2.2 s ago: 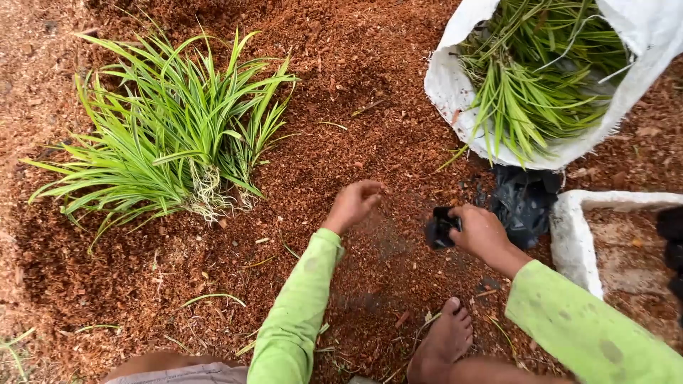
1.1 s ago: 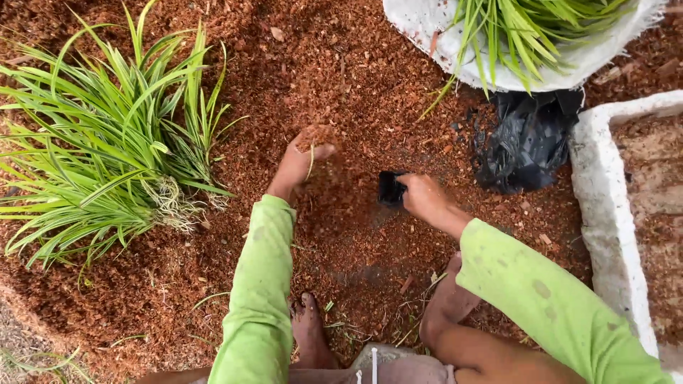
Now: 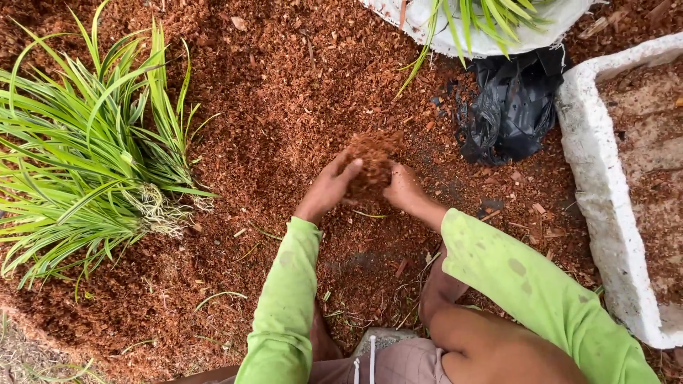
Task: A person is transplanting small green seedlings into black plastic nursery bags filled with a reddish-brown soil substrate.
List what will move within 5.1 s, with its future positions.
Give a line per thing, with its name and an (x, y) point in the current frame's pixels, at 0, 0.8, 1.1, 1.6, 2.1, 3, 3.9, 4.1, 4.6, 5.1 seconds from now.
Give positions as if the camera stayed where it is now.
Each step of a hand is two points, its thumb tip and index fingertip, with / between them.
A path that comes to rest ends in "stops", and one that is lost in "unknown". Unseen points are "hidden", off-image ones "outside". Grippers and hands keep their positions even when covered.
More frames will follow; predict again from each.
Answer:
black plastic nursery bag: (372, 176) (404, 165) (392, 163) (395, 172) (398, 174) (405, 170) (408, 177) (403, 178) (408, 174) (412, 168)
left hand: (361, 164)/(351, 152) (395, 185)/(388, 175) (381, 190)/(388, 157) (395, 199)/(405, 187) (398, 195)/(409, 194) (407, 191)/(407, 180) (399, 192)/(416, 187) (395, 193)/(413, 181) (337, 167)/(336, 170) (398, 165)/(390, 153)
right hand: (389, 193)/(381, 176) (427, 163)/(433, 169) (411, 174)/(414, 140) (402, 168)/(392, 156) (403, 122)/(404, 108) (410, 165)/(422, 175) (415, 170)/(425, 179) (410, 171)/(424, 180) (417, 173)/(434, 162) (408, 182)/(423, 160)

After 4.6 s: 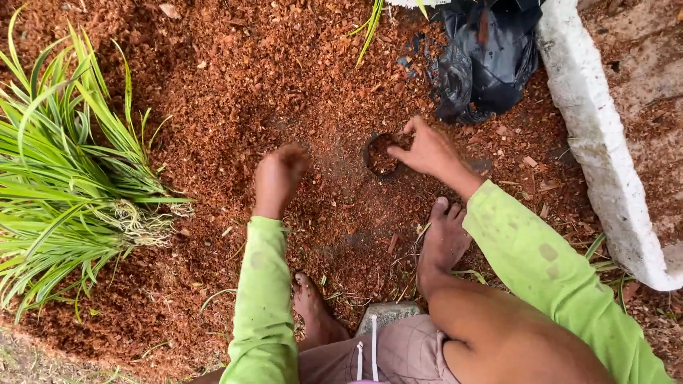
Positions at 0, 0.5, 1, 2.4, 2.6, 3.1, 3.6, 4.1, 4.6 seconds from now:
black plastic nursery bag: (384, 155) (388, 147) (370, 150) (370, 150) (370, 150) (370, 150) (370, 150) (370, 150) (377, 149)
green seedling with long leaves: hidden hidden hidden outside (121, 219) (228, 174) (278, 117) (326, 147) (487, 58)
left hand: (307, 158)/(308, 161) (370, 147)/(361, 135) (120, 223)/(117, 219) (84, 290)/(88, 268) (244, 288)/(236, 271) (288, 266)/(258, 217) (322, 255)/(309, 233) (321, 249)/(321, 224) (360, 151)/(366, 153)
right hand: (391, 153)/(409, 138) (384, 163)/(400, 136) (423, 171)/(423, 160) (154, 332)/(147, 275) (221, 314)/(219, 215) (280, 249)/(301, 207) (293, 221)/(307, 196) (292, 213)/(335, 214) (433, 100)/(447, 139)

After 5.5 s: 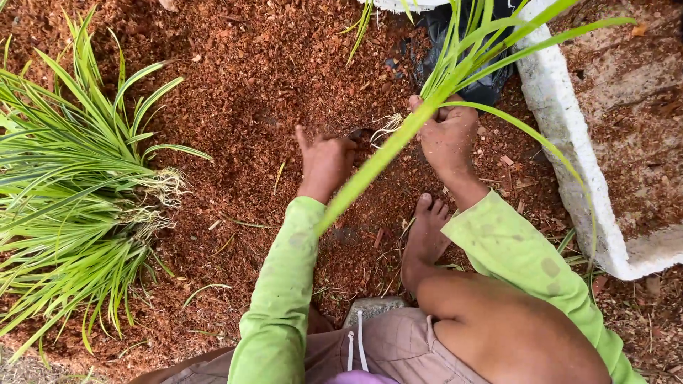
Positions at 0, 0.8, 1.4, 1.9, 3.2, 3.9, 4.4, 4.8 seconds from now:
green seedling with long leaves: (448, 77) (451, 82) (376, 109) (387, 158) (399, 171) (396, 164) (402, 157) (391, 122)
left hand: (350, 155)/(352, 152) (355, 153)/(353, 156) (324, 155)/(335, 143) (338, 149)/(350, 143) (351, 156)/(354, 133) (327, 95)/(309, 58) (345, 162)/(359, 141) (340, 163)/(348, 159)
right hand: (417, 100)/(421, 110) (414, 104)/(420, 115) (361, 133)/(370, 134) (374, 164)/(366, 154) (383, 166)/(372, 156) (377, 162)/(368, 157) (383, 162)/(374, 152) (373, 143)/(376, 147)

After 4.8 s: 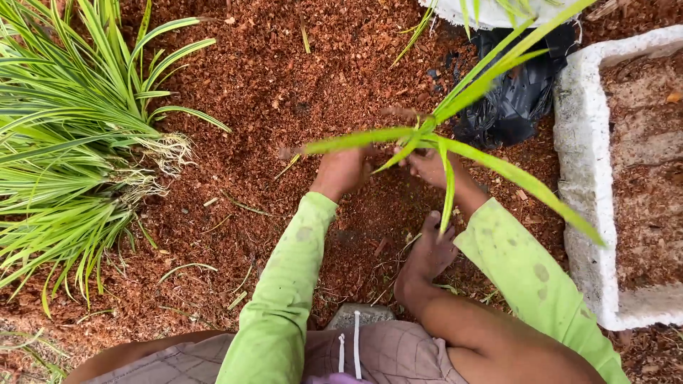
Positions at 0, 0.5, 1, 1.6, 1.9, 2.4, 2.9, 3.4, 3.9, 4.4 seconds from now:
green seedling with long leaves: (425, 132) (416, 119) (416, 109) (410, 98) (407, 94) (414, 91) (418, 80) (422, 85) (409, 105) (428, 101)
left hand: (363, 163)/(372, 160) (365, 152)/(368, 133) (343, 137)/(345, 120) (382, 145)/(378, 136) (383, 166)/(387, 163) (297, 114)/(258, 90) (394, 164)/(386, 139) (393, 178)/(380, 145) (380, 161)/(392, 140) (397, 167)/(388, 135)
right hand: (404, 149)/(402, 154) (391, 141)/(405, 141) (398, 145)/(414, 150) (391, 129)/(406, 143) (389, 132)/(408, 145) (392, 135)/(406, 131) (399, 132)/(411, 134) (395, 128)/(417, 145) (396, 143)/(405, 138) (407, 150)/(417, 147)

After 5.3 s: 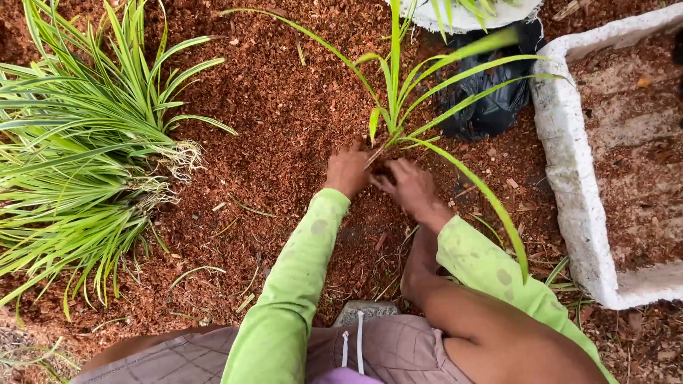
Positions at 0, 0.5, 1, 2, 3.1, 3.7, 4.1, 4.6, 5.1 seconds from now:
black plastic nursery bag: (380, 167) (384, 159) (391, 164) (378, 171) (384, 159) (392, 161) (389, 173) (390, 183) (395, 175)
green seedling with long leaves: (398, 112) (398, 112) (398, 112) (368, 130) (412, 128) (403, 128) (397, 134) (404, 136) (426, 135)
left hand: (365, 169)/(372, 158) (312, 173)/(301, 154) (381, 167)/(383, 158) (368, 172)/(368, 173) (365, 156)/(388, 141) (390, 159)/(387, 147) (395, 173)/(391, 158) (383, 180)/(393, 174) (392, 194)/(397, 181)
right hand: (382, 175)/(385, 166) (391, 182)/(392, 177) (387, 190)/(391, 173) (373, 177)/(382, 169) (390, 148)/(407, 139) (396, 147)/(407, 126) (400, 169)/(406, 171) (404, 177)/(400, 179) (402, 171)/(402, 172)

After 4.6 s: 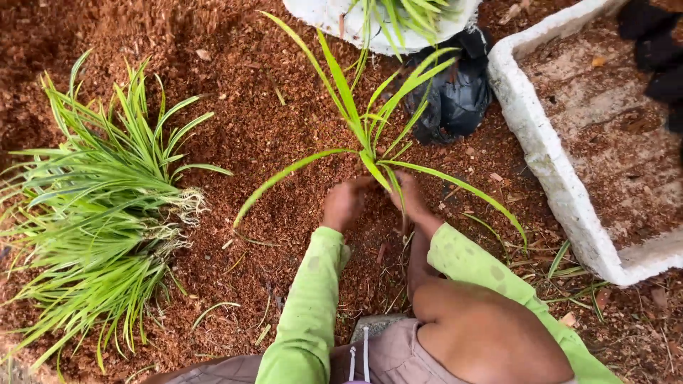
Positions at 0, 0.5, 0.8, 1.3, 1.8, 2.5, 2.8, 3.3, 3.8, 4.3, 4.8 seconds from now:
black plastic nursery bag: (376, 190) (377, 182) (431, 168) (616, 39) (599, 29) (599, 29) (599, 29) (599, 29) (599, 29) (599, 29) hidden
green seedling with long leaves: (371, 144) (389, 139) (478, 128) outside outside outside outside hidden hidden hidden hidden
flat folded black nursery bag: hidden hidden hidden hidden hidden hidden hidden hidden (465, 123) (422, 136) (411, 193)
left hand: (364, 188)/(374, 181) (373, 199)/(377, 186) (347, 184)/(338, 161) (348, 187)/(344, 175) (370, 177)/(354, 154) (426, 170)/(428, 146) (355, 161)/(339, 134) (327, 217)/(327, 203) (379, 204)/(380, 184) (377, 166)/(379, 177) (279, 236)/(280, 236)
right hand: (388, 182)/(386, 185) (384, 177)/(387, 178) (454, 176)/(447, 173) (621, 55)/(618, 55) (656, 176)/(601, 117) (416, 204)/(429, 208) (526, 152)/(527, 133) (465, 120)/(467, 107) (470, 111)/(476, 97) (419, 135)/(426, 134) (412, 193)/(413, 195)

